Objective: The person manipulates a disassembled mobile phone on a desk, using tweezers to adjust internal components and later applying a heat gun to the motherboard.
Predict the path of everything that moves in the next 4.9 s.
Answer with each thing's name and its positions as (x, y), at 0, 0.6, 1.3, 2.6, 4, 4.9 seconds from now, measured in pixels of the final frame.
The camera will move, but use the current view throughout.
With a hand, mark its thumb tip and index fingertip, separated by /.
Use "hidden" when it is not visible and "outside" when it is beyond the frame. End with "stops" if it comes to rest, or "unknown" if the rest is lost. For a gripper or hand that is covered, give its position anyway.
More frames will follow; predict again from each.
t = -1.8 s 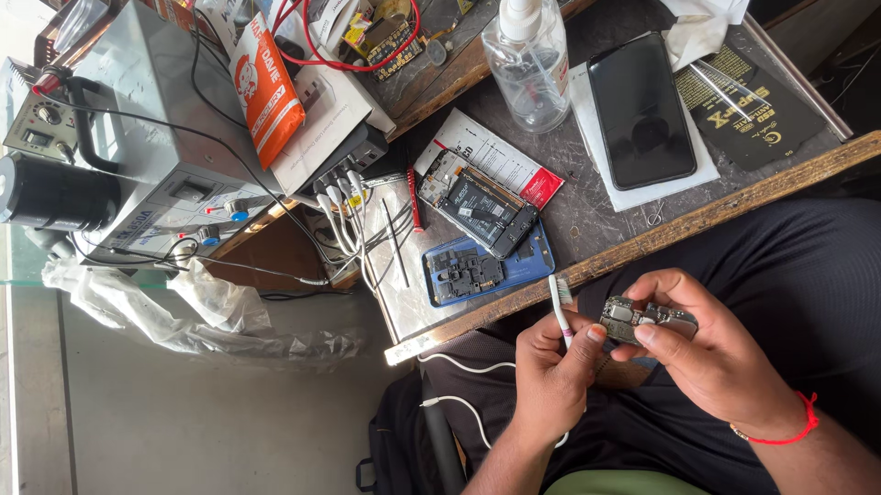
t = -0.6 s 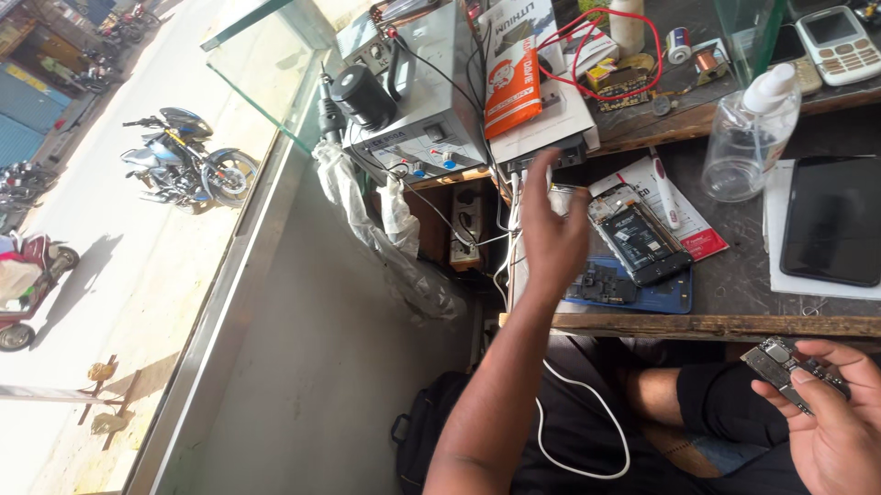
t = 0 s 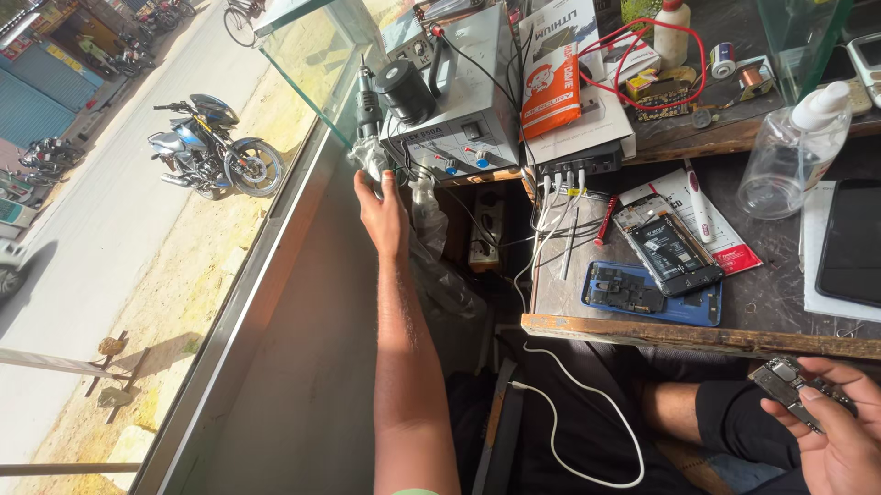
phone motherboard: (798, 391) (794, 388) (792, 390) (790, 392) (802, 395) (778, 374)
left hand: (385, 175)/(360, 170) (448, 179)/(436, 187) (455, 181)/(427, 171) (478, 173)/(459, 176) (427, 175)/(402, 173) (390, 212)/(400, 200)
right hand: (808, 391)/(802, 376) (803, 385)/(799, 371) (801, 387)/(797, 371) (800, 390)/(794, 375) (808, 390)/(805, 376) (775, 379)/(780, 359)

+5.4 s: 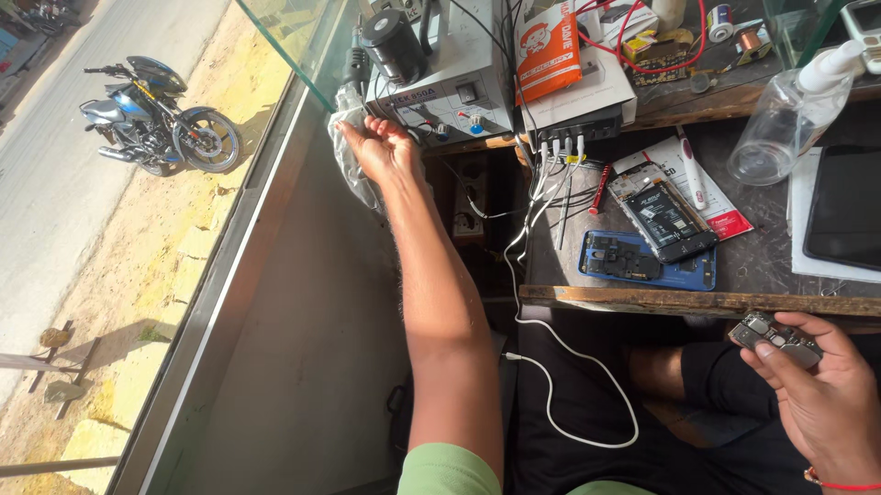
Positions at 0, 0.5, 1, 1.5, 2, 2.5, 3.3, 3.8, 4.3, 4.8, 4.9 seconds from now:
phone motherboard: (774, 340) (844, 345) outside outside outside outside stops
black heat gun with plastic-wrapped handle: (355, 80) (374, 65) (641, 175) (802, 206) (811, 200) (815, 201) (815, 203) (810, 204) (806, 204) (813, 204) (814, 201)
left hand: (330, 120)/(361, 116) (366, 151)/(379, 157) (558, 251)/(525, 213) (688, 285)/(667, 265) (706, 282)/(668, 259) stops
right hand: (765, 348)/(776, 326) (817, 358)/(839, 313) outside outside outside outside stops

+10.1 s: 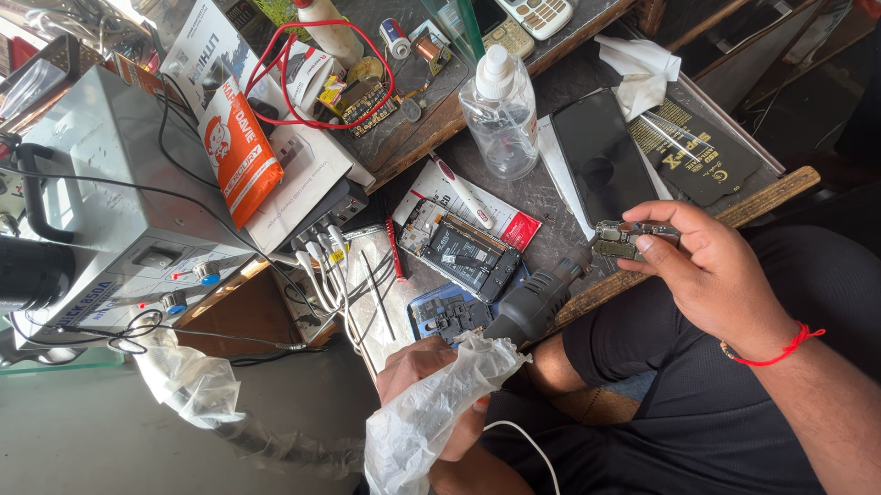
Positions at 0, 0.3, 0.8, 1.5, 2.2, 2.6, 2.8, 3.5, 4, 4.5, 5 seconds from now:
phone motherboard: (633, 241) (633, 239) (633, 240) (632, 240) (621, 249) (563, 269) stops
black heat gun with plastic-wrapped handle: (508, 327) (508, 327) (508, 327) (508, 326) (451, 358) (406, 398) (409, 390) (419, 382) (426, 377) (424, 374) (415, 381)
metal tweezers: (668, 136) (668, 136) (668, 136) (668, 136) hidden hidden hidden (663, 129) (728, 103) (662, 128) (603, 217)
left hand: (495, 385)/(458, 359) (498, 385)/(460, 359) (497, 383)/(458, 357) (500, 381)/(458, 361) (422, 431)/(402, 390) (366, 472)/(349, 432) (372, 464)/(355, 420) (379, 437)/(362, 407) (386, 440)/(367, 404) (393, 445)/(363, 414) (382, 451)/(356, 409)
right hand: (641, 238)/(622, 219) (640, 238)/(621, 218) (640, 238)/(622, 219) (639, 239)/(621, 219) (622, 242)/(604, 214) (577, 256)/(567, 234) (602, 238)/(585, 222) (673, 143)/(667, 111) (731, 115)/(722, 109) (668, 139)/(690, 67) (598, 238)/(590, 195)

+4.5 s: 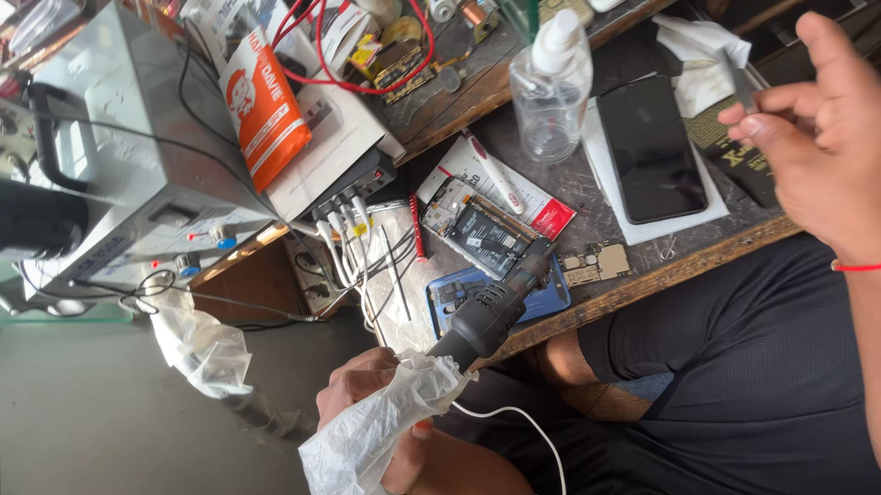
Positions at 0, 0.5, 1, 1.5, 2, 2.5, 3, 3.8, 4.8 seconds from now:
black heat gun with plastic-wrapped handle: (460, 344) (448, 350) (454, 354) (455, 349) (493, 303) (509, 305) (509, 305) (512, 302) (513, 296)
metal tweezers: (746, 99) (661, 194) (621, 243) (677, 134) (638, 152) (625, 207) stops
left hand: (425, 414)/(394, 379) (412, 419)/(384, 373) (416, 423)/(393, 377) (419, 412)/(387, 376) (458, 367)/(439, 342) (475, 365)/(454, 337) (479, 371)/(452, 324) (486, 362)/(462, 322) (497, 345)/(468, 324)
right hand: (754, 111)/(797, 27) (652, 217)/(648, 170) (618, 268)/(613, 235) (670, 163)/(647, 156) (628, 174)/(621, 171) (624, 224)/(619, 215) stops

